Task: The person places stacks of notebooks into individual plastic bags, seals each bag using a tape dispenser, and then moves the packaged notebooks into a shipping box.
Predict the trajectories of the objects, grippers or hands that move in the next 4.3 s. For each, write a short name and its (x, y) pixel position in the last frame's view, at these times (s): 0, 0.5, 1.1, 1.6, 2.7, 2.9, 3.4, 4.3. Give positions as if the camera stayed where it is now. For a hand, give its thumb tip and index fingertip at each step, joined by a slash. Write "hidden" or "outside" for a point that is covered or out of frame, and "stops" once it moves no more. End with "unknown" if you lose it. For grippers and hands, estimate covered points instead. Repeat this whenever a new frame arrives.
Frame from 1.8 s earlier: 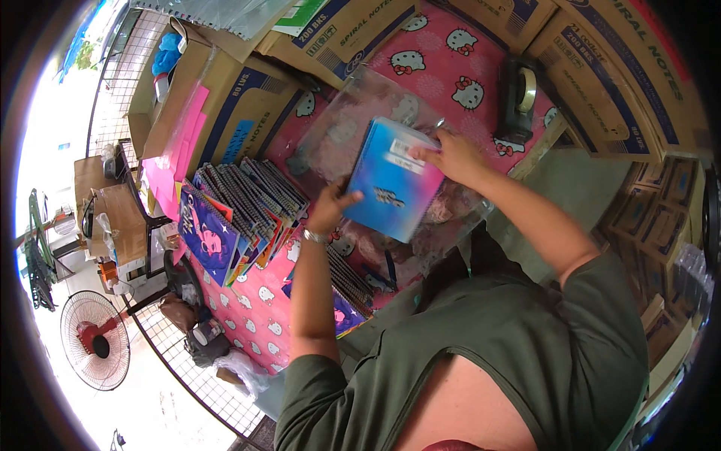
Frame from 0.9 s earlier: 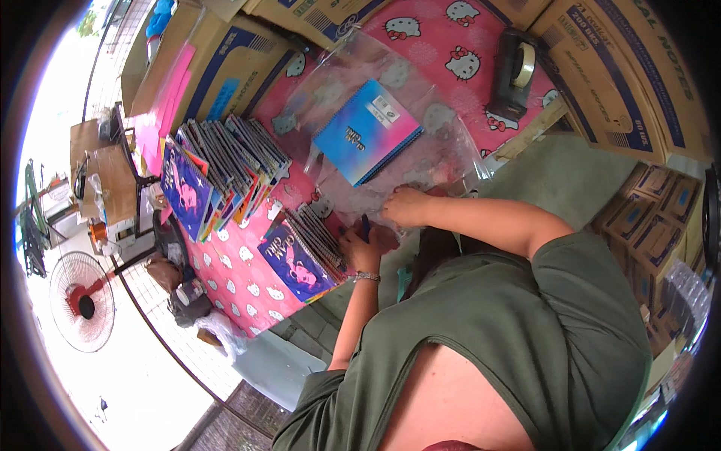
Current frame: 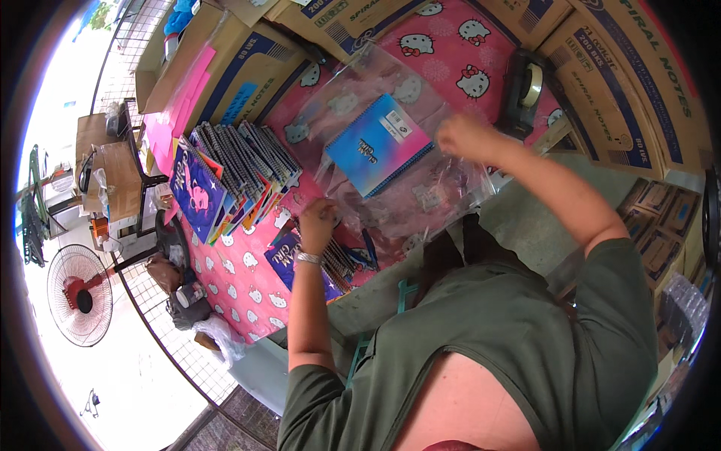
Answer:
clear plastic wrapping sheet: (389, 152) (388, 148) (383, 149) (380, 142) (373, 140) (368, 145) (370, 144) (375, 141)
left hand: (334, 209)/(334, 206) (366, 179)/(346, 168) (351, 205)/(348, 193) (411, 190)/(392, 163) (362, 143)/(353, 121) (319, 160)/(318, 135) (332, 182)/(321, 159) (369, 156)/(367, 151)
right hand: (445, 146)/(443, 140) (414, 100)/(418, 112) (437, 139)/(434, 129) (365, 102)/(361, 84) (375, 137)/(363, 120) (375, 141)/(363, 127) (370, 143)/(364, 135) (375, 183)/(373, 152)

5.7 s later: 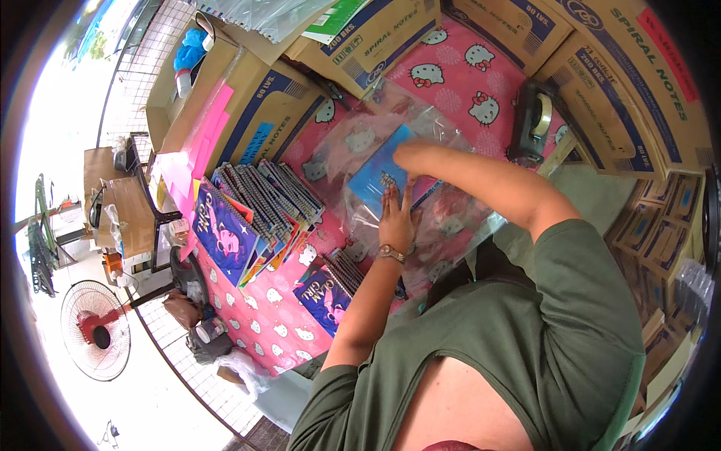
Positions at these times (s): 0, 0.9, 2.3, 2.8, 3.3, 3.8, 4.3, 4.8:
stack of spiral notebooks: (393, 175) (412, 155) (420, 149) (407, 156) (415, 162) (422, 152) (409, 158) (420, 150)
clear plastic wrapping sheet: (391, 177) (420, 149) (431, 143) (417, 148) (420, 151) (428, 135) (411, 149) (418, 146)
left hand: (418, 211)/(404, 190) (346, 190)/(367, 151) (448, 202)/(428, 162) (454, 203)/(446, 162) (418, 188)/(415, 160) (398, 141)/(399, 137) (405, 165)/(392, 155) (400, 155)/(391, 137)
right hand: (416, 182)/(415, 168) (442, 177)/(454, 129) (530, 151)/(527, 152) (437, 144)/(443, 142) (437, 195)/(435, 165) (426, 117)/(418, 87) (422, 155)/(415, 115) (528, 152)/(528, 153)

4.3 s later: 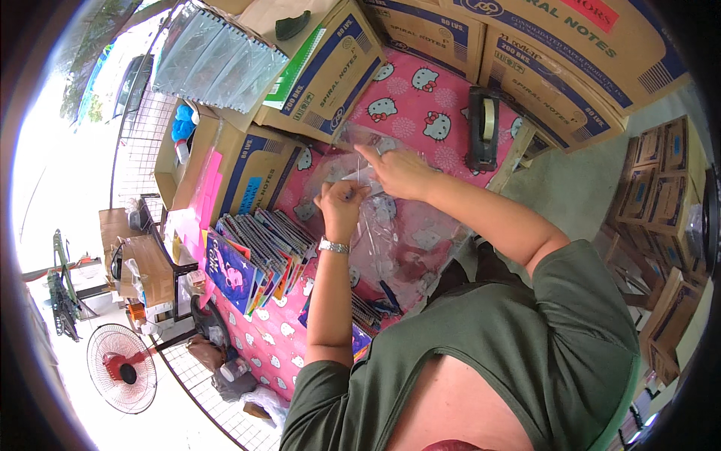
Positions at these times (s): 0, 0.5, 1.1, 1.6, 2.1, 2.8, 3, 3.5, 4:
stack of spiral notebooks: (370, 186) (381, 177) (383, 177) (386, 180) (394, 173) (392, 214) stops
clear plastic wrapping sheet: (367, 178) (377, 174) (380, 174) (386, 180) (395, 173) (393, 206) (385, 207) (389, 215) (388, 209)
left hand: (368, 193)/(356, 187) (364, 185)/(355, 171) (365, 173)/(361, 164) (346, 202)/(354, 191) (333, 208)/(322, 204) (381, 234)/(356, 216) (358, 218)/(343, 209) (385, 265)/(375, 250) (404, 242)/(391, 222)
right hand: (378, 181)/(366, 149) (487, 153)/(488, 154) (399, 140)/(406, 142) (373, 169)/(372, 145) (369, 204)/(347, 189) (419, 222)/(409, 176) (392, 197)/(388, 169) (420, 221)/(414, 217) (425, 219)/(418, 201)

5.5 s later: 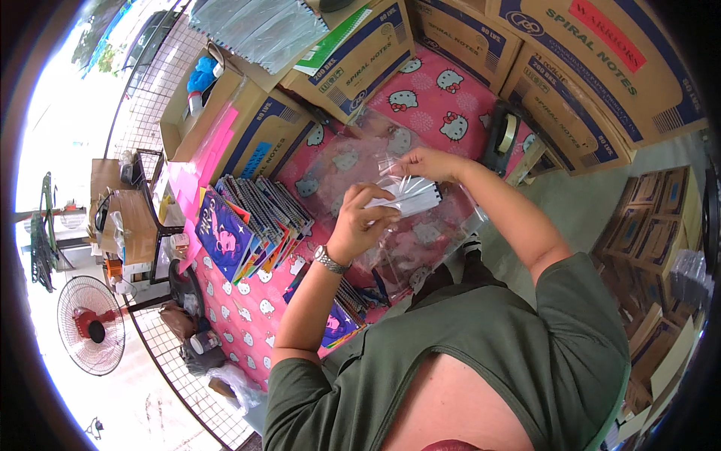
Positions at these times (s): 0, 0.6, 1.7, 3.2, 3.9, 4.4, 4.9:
stack of spiral notebooks: (403, 198) (403, 211) (403, 199) outside hidden hidden hidden
stack of spiral notebooks: (225, 235) (225, 235) (225, 235) (225, 235) (225, 235) (226, 224) (299, 266)
clear plastic wrapping sheet: (401, 191) (403, 204) (403, 193) outside hidden hidden hidden
left hand: (390, 220)/(393, 211) (389, 233)/(392, 203) (389, 198)/(382, 193) outside (186, 244)/(205, 236) (198, 225)/(209, 224) (245, 262)/(263, 228)
right hand: (392, 172)/(393, 178) (416, 226)/(401, 210) (480, 189)/(479, 190) outside (234, 190)/(240, 174) (242, 218)/(250, 202) (337, 228)/(288, 225)

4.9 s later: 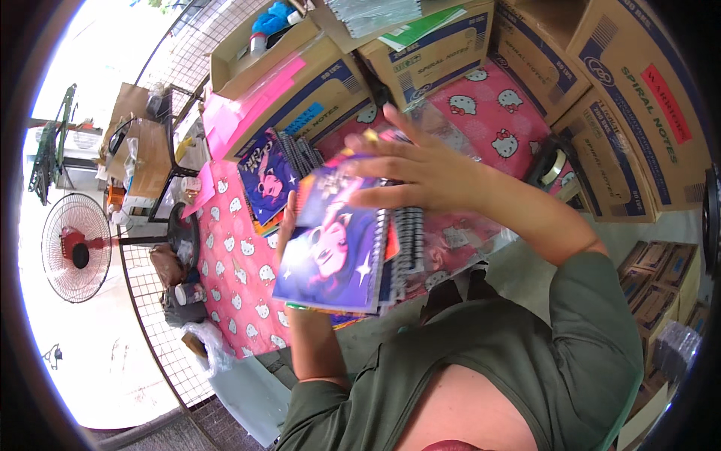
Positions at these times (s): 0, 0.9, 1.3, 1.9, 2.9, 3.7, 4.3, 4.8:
stack of spiral notebooks: (344, 235) (427, 229) (425, 222) (418, 186) stops
clear plastic wrapping sheet: (451, 220) (451, 220) (451, 220) (451, 220) (451, 220) (423, 176) (413, 158) (405, 155)
left hand: (275, 217)/(302, 188) (419, 244)/(411, 225) (415, 245)/(414, 230) (379, 197)/(365, 188) (393, 264)/(394, 255) (440, 242)/(425, 213) (434, 239)/(422, 211) (409, 189)/(401, 160)
right hand: (391, 205)/(355, 185) (449, 233)/(447, 195) (440, 237)/(444, 189) (441, 171)/(455, 187) (471, 239)/(467, 229) (456, 163)/(452, 172) (403, 137)/(402, 130) (423, 186)/(416, 181)

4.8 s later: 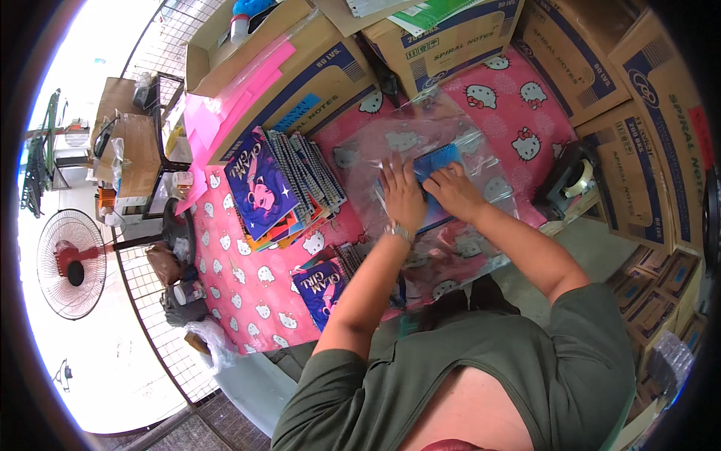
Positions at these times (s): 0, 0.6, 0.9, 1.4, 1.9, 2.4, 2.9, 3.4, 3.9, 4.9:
stack of spiral notebooks: (425, 189) (425, 189) (425, 189) (425, 189) (425, 189) (425, 189) (425, 195) (421, 223) (426, 221) (425, 215)
clear plastic wrapping sheet: (425, 186) (418, 189) (422, 189) (421, 189) (420, 189) (420, 189) (422, 192) (417, 214) (422, 211) (422, 199)
left hand: (418, 192)/(410, 160) (415, 206)/(407, 179) (414, 201)/(407, 185) (415, 205)/(409, 199) (434, 225)/(411, 191) (439, 227)/(422, 200) (446, 226)/(435, 194) (404, 243)/(373, 220) (406, 250)/(406, 218) (426, 253)/(443, 219)
right hand: (434, 190)/(427, 185) (434, 188)/(430, 182) (446, 235)/(448, 210) (510, 207)/(521, 192) (529, 220)/(527, 221) (436, 207)/(437, 196) (419, 163)/(429, 152) (464, 254)/(464, 200) (439, 273)/(427, 236) (499, 207)/(498, 205)

